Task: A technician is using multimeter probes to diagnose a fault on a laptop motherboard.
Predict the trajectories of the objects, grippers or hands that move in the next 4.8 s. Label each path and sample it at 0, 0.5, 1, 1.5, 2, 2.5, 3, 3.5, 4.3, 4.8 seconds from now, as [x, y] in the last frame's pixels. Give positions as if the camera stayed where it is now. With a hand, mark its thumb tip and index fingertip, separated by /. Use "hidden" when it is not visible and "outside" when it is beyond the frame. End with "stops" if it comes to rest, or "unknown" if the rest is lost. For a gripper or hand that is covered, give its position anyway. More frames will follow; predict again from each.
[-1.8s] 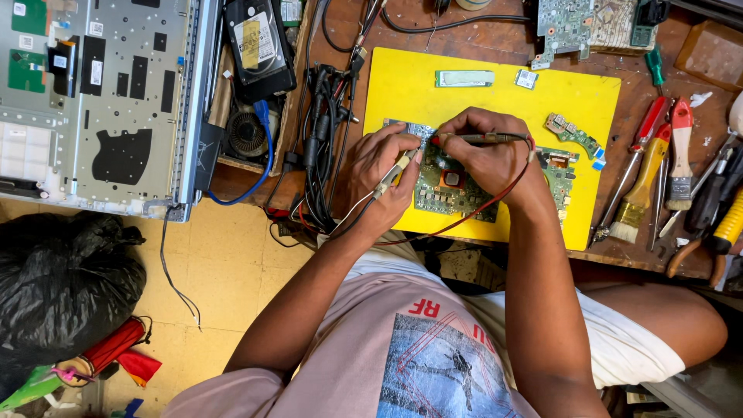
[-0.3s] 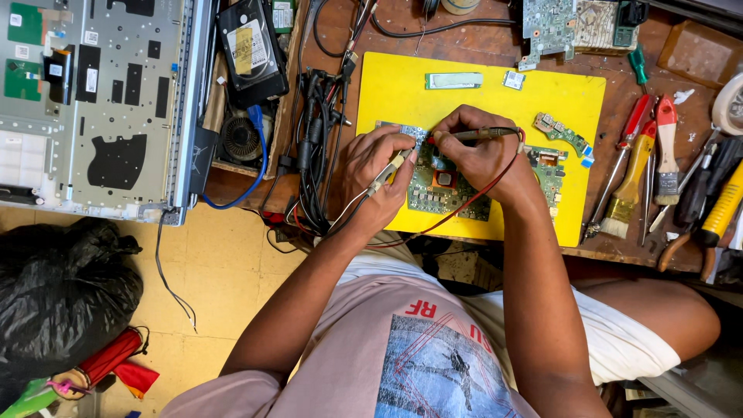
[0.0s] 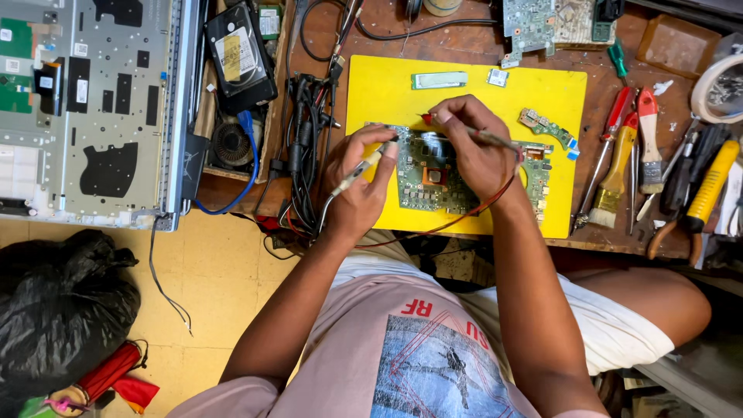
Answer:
black-tipped multimeter probe wrapped in beige tape: [358, 172] [349, 182] [384, 165] [376, 189] [406, 241] [422, 252] [421, 175] [437, 177] [461, 191] [463, 188]
red-tipped multimeter probe with red lead: [476, 134] [421, 186] [442, 173] [404, 222] [450, 260] [476, 269] [552, 202] [527, 193] [521, 189] [520, 189]
left hand: [387, 150]/[390, 140] [368, 160]/[386, 137] [439, 259]/[428, 212] [406, 214]/[394, 179] [406, 251]/[418, 225] [449, 258]/[435, 206] [442, 172]/[449, 147] [464, 173]/[465, 163] [476, 181]/[481, 176] [477, 178]/[481, 174]
right hand: [441, 111]/[433, 114] [383, 174]/[388, 131] [415, 156]/[416, 140] [377, 195]/[359, 164] [427, 232]/[423, 215] [449, 246]/[446, 223] [541, 178]/[539, 148] [500, 174]/[501, 169] stops

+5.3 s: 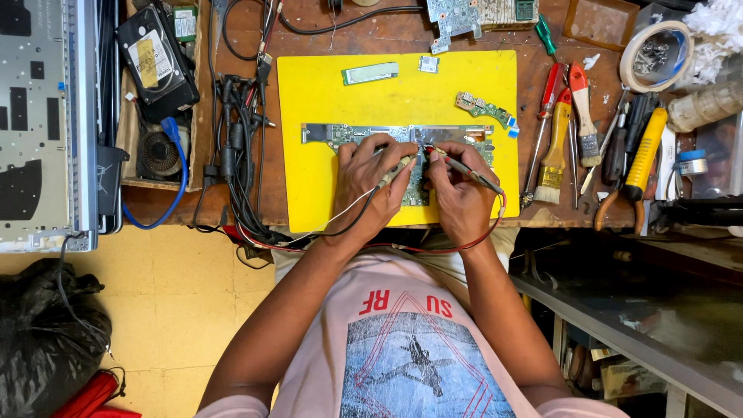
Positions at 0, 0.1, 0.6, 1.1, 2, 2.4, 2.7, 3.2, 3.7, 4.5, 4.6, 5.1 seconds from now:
black-tipped multimeter probe wrapped in beige tape: [396, 170] [396, 171] [397, 173] [396, 172] [396, 171] [366, 157] [363, 159] [373, 167] stops
red-tipped multimeter probe with red lead: [463, 168] [462, 168] [465, 171] [464, 170] [465, 169] [459, 173] [456, 175] [451, 180] [448, 179] [443, 177] stops
left hand: [414, 160]/[416, 153] [413, 161]/[416, 154] [415, 162]/[417, 158] [413, 161]/[415, 157] [414, 158]/[416, 154] [389, 146]/[391, 133] [387, 151]/[390, 142] [401, 156]/[397, 154] [403, 156]/[399, 157] [396, 151]/[394, 148] stops
right hand: [436, 154]/[436, 147] [436, 154]/[436, 149] [437, 154]/[435, 149] [434, 153]/[433, 149] [435, 154]/[434, 149] [440, 152]/[438, 144] [436, 156]/[436, 146] [428, 160]/[425, 155] [426, 159]/[422, 153] [421, 157]/[416, 150] stops

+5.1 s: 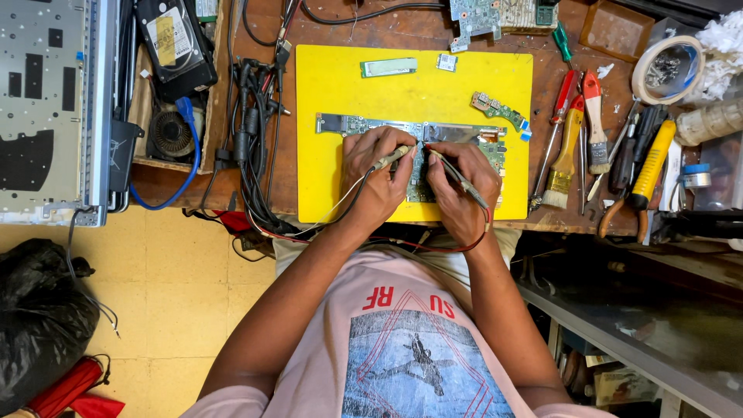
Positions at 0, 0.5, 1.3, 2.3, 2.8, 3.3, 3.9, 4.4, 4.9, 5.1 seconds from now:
left hand: [415, 145]/[412, 146] [413, 146]/[412, 145] [414, 146]/[412, 147] [405, 147]/[407, 145] [407, 143]/[408, 141] [409, 144]/[408, 143] [404, 147]/[403, 145] stops

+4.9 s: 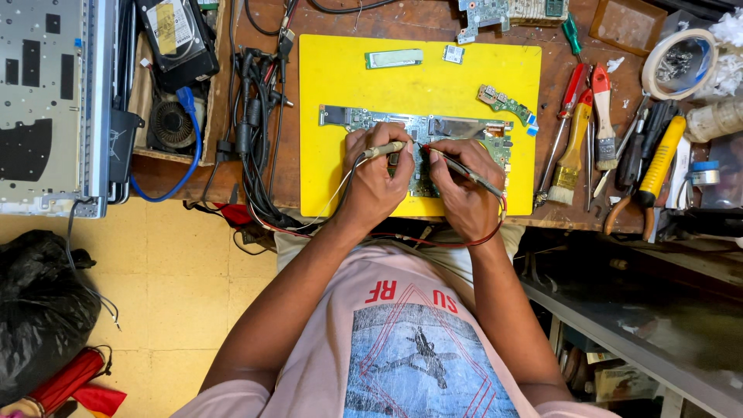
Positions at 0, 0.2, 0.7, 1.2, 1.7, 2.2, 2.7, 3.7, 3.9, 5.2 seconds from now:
black-tipped multimeter probe wrapped in beige tape: [384, 150] [384, 150] [385, 150] [387, 149] [386, 150] [378, 182] [385, 183] [386, 179] stops
red-tipped multimeter probe with red lead: [464, 171] [464, 171] [463, 170] [465, 171] [468, 171] [474, 197] [471, 195] stops
left hand: [404, 145]/[404, 144] [406, 146]/[405, 143] [406, 146]/[405, 144] [408, 145]/[407, 144] [409, 145]/[408, 143] [407, 178]/[406, 175] [409, 176]/[406, 176] stops
right hand: [435, 149]/[432, 145] [434, 150]/[431, 145] [433, 149]/[431, 146] [434, 149]/[430, 145] [437, 149]/[435, 146] [441, 180]/[440, 178] [438, 178]/[435, 176] [439, 174]/[435, 172] stops

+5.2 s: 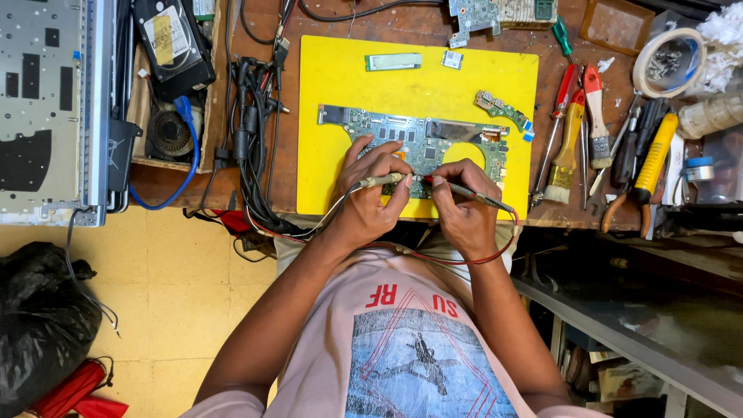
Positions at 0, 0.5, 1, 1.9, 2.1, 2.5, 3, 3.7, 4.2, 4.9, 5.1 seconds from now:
black-tipped multimeter probe wrapped in beige tape: [382, 180] [379, 183] [380, 182] [380, 183] [382, 184] [373, 186] [378, 189] [380, 190] [384, 195] stops
red-tipped multimeter probe with red lead: [469, 193] [463, 195] [463, 194] [462, 196] [462, 196] [471, 203] [467, 204] [466, 203] [478, 224] [472, 224] [476, 216]
left hand: [407, 176]/[405, 178] [401, 178]/[400, 178] [403, 177]/[400, 179] [403, 178]/[401, 179] [404, 179]/[401, 180] [400, 186]/[399, 186] [403, 192]/[400, 192] [404, 190]/[402, 192] [410, 193]/[408, 191] [415, 195]/[414, 194] [417, 196]/[414, 193]
right hand: [439, 176]/[434, 177] [433, 178]/[430, 178] [432, 176]/[429, 178] [432, 177]/[428, 179] [431, 176]/[428, 178] [437, 191]/[435, 191] [432, 192]/[429, 192] [432, 190]/[429, 192] [452, 200]/[451, 195] [442, 201]/[439, 201] [443, 196]/[440, 196]

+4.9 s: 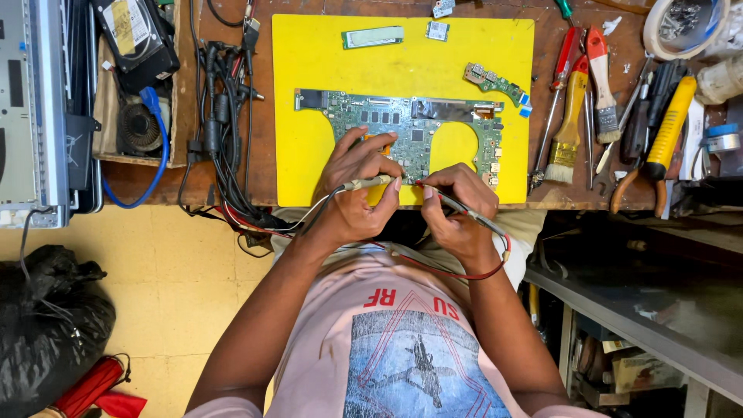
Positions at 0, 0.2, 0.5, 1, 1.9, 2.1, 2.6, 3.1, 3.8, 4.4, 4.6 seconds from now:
red-tipped multimeter probe with red lead: [461, 208] [465, 199] stops

